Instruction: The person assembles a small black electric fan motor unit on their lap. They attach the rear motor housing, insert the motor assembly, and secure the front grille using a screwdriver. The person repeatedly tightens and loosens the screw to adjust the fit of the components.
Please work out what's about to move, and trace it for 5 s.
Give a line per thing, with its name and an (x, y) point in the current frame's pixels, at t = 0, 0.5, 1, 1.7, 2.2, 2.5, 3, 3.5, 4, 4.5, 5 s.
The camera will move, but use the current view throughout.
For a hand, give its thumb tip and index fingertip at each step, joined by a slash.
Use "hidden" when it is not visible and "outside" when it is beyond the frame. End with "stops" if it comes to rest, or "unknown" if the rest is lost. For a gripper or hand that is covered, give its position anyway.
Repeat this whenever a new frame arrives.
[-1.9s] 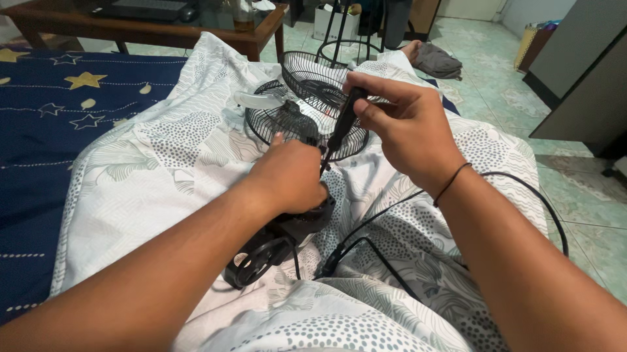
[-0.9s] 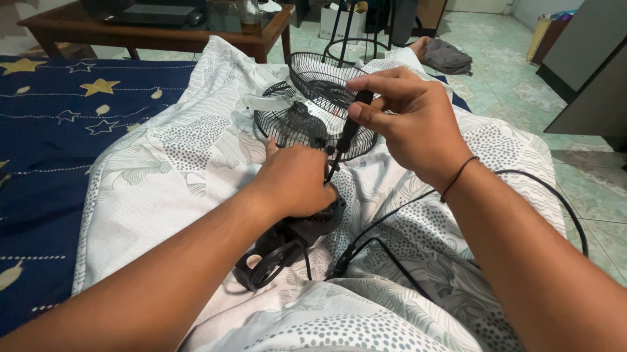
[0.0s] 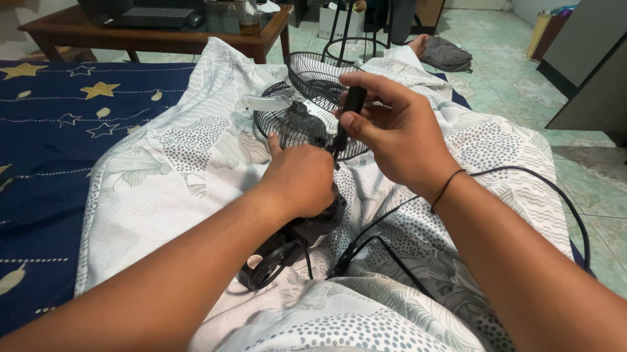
black-handled screwdriver: (344, 132) (348, 121) (373, 148) (394, 177) (401, 200) (393, 208) (389, 208) (387, 207) (388, 208) (391, 212) (390, 216)
black fan motor housing: (302, 225) (298, 226) (298, 226) (298, 227) (317, 208) (318, 213) (323, 215) (323, 214) (326, 211) (327, 218) (324, 223)
black vented motor cover: (324, 209) (315, 201) (315, 201) (318, 202) (326, 180) (323, 194) (322, 194) (320, 193) (333, 186) (342, 180) (334, 182)
left hand: (325, 189)/(318, 182) (319, 157)/(313, 151) (264, 179)/(268, 173) (320, 210)/(291, 180) (333, 228)/(300, 169) (335, 236)/(299, 177) (332, 239)/(302, 174) (329, 240)/(289, 191) (318, 246)/(292, 193) (304, 209)/(304, 192) (302, 201)/(299, 195)
right hand: (345, 120)/(341, 84) (359, 98)/(375, 79) (394, 117)/(401, 114) (398, 130)/(396, 136) (360, 166)/(361, 174) (347, 177)/(355, 188) (343, 174)/(353, 186) (343, 173)/(352, 184) (355, 168)/(356, 183) (366, 174)/(364, 190) (358, 171)/(351, 191)

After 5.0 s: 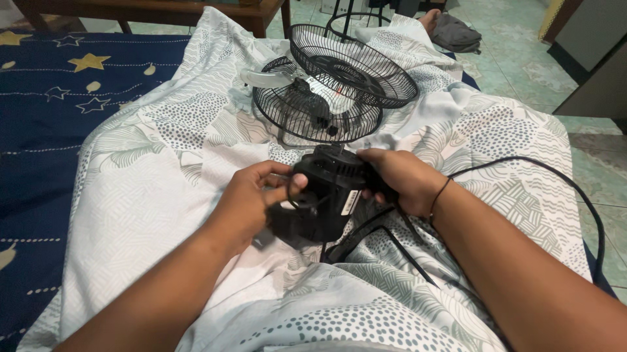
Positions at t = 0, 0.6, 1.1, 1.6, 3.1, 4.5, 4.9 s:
black-handled screwdriver: (394, 199) (388, 194) (378, 214) (371, 209) (377, 199) (378, 213) (378, 220)
black fan motor housing: (325, 205) (327, 211) (322, 230) (322, 223) (311, 215) (309, 211) (304, 213)
black vented motor cover: (336, 163) (328, 177) (299, 178) (296, 172) (311, 168) (304, 177) (291, 172)
left hand: (303, 183)/(300, 176) (328, 233)/(320, 165) (334, 228)/(276, 153) (335, 219)/(288, 160) (302, 156)/(317, 170) (299, 172)/(275, 153) (300, 221)/(294, 142)
right hand: (361, 153)/(354, 173) (350, 161)/(335, 162) (310, 187)/(330, 188) (314, 183)/(338, 166) (341, 161)/(340, 174) (335, 167)/(341, 193) (333, 171)/(328, 187)

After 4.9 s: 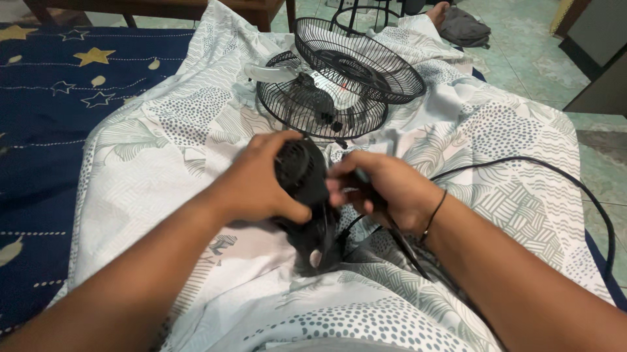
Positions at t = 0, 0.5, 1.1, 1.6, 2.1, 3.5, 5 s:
black-handled screwdriver: (384, 217) (386, 221) (390, 224) (393, 226) hidden (391, 232) (393, 236)
black fan motor housing: (309, 210) (325, 231) (317, 224) (321, 231) (326, 222) (317, 239) (315, 242)
black vented motor cover: (296, 168) (294, 184) (296, 182) (292, 192) (294, 178) (285, 201) (278, 207)
left hand: (304, 218)/(299, 138) (305, 222)/(310, 179) (296, 191)/(290, 168) (300, 202)/(298, 186) (313, 187)/(317, 152) (296, 211)/(302, 180) (269, 261)/(314, 192)
right hand: (338, 167)/(333, 183) (329, 211)/(336, 198) (325, 191)/(338, 211) (320, 210)/(339, 218) (351, 181)/(339, 202) (316, 197)/(330, 220) (319, 203)/(337, 228)

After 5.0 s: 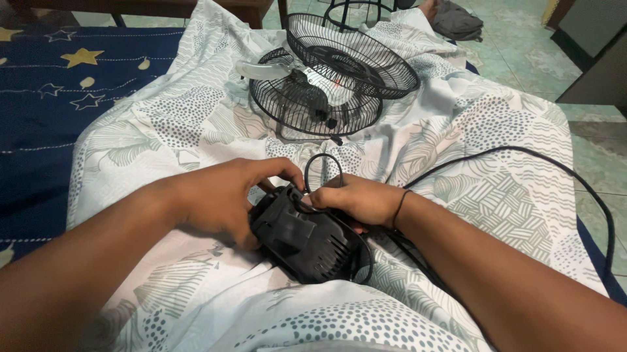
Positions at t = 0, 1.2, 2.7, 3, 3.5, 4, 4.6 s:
black-handled screwdriver: (384, 231) (380, 233) (365, 208) (368, 207) (395, 204) (377, 228) (376, 223)
black fan motor housing: (306, 238) (309, 253) (321, 235) (318, 237) (315, 228) (306, 243) (306, 241)
left hand: (259, 258)/(305, 187) (285, 235)/(297, 182) (306, 215)/(283, 210) (307, 211)/(283, 209) (294, 199)/(287, 197) (288, 204)/(305, 191) (280, 204)/(293, 189)
right hand: (309, 199)/(329, 224) (311, 228)/(320, 218) (327, 200)/(339, 198) (323, 199)/(331, 201) (334, 203)/(328, 183) (325, 222)/(324, 218) (330, 219)/(324, 211)

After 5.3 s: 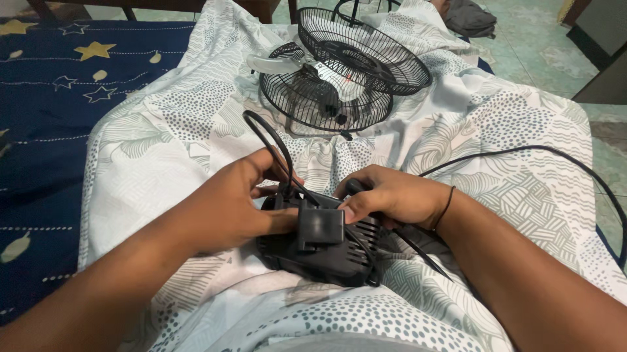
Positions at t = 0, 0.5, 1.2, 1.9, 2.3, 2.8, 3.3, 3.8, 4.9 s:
black-handled screwdriver: (387, 223) (391, 223) (388, 214) (400, 210) (402, 195) (417, 197) (402, 196) (411, 172) (398, 162)
black fan motor housing: (321, 240) (321, 237) (331, 230) (347, 238) (353, 228) (356, 153) (325, 162) (305, 186) (331, 201)
black vented motor cover: (274, 203) (275, 193) (278, 185) (271, 175) (268, 158) (291, 105) hidden hidden (323, 123)
left hand: (306, 223)/(298, 186) (305, 212)/(303, 182) (289, 216)/(288, 170) (278, 206)/(291, 158) (280, 178)/(292, 139) (266, 100)/(277, 130) (312, 151)/(335, 146) (256, 161)/(296, 164) (312, 231)/(327, 152)
right hand: (348, 214)/(334, 212) (351, 215)/(340, 210) (364, 217)/(346, 195) (379, 230)/(349, 185) (395, 212)/(353, 180) (428, 123)/(378, 137) (382, 135)/(348, 156) (369, 142)/(372, 125) (362, 133)/(375, 115)

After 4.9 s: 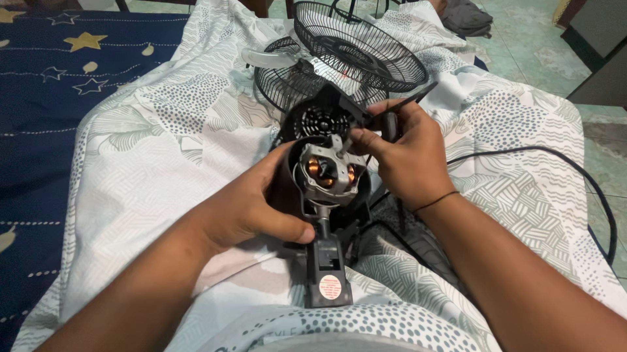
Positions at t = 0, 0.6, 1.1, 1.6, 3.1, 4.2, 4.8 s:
black-handled screwdriver: (394, 161) (370, 167) (399, 181) (417, 140) (348, 172) (393, 163) (417, 152)
black fan motor housing: (325, 200) (308, 211) (308, 211) (308, 211) (308, 211) (308, 211) (309, 200)
black vented motor cover: (318, 121) (289, 148) (313, 141) (285, 157) (278, 166) (303, 153) (288, 148)
black power cord: (509, 149) (509, 151) (532, 149) stops
left hand: (305, 231)/(322, 151) (294, 149)/(266, 129) (336, 138)/(325, 124) (335, 128)/(311, 139) (314, 140)/(297, 147) (306, 163)/(293, 136) (307, 225)/(295, 167)
right hand: (358, 132)/(371, 114) (322, 140)/(324, 126) (383, 135)/(379, 143) (435, 108)/(451, 124) (354, 169)/(357, 167) (406, 164)/(389, 164) (388, 153)/(397, 166)

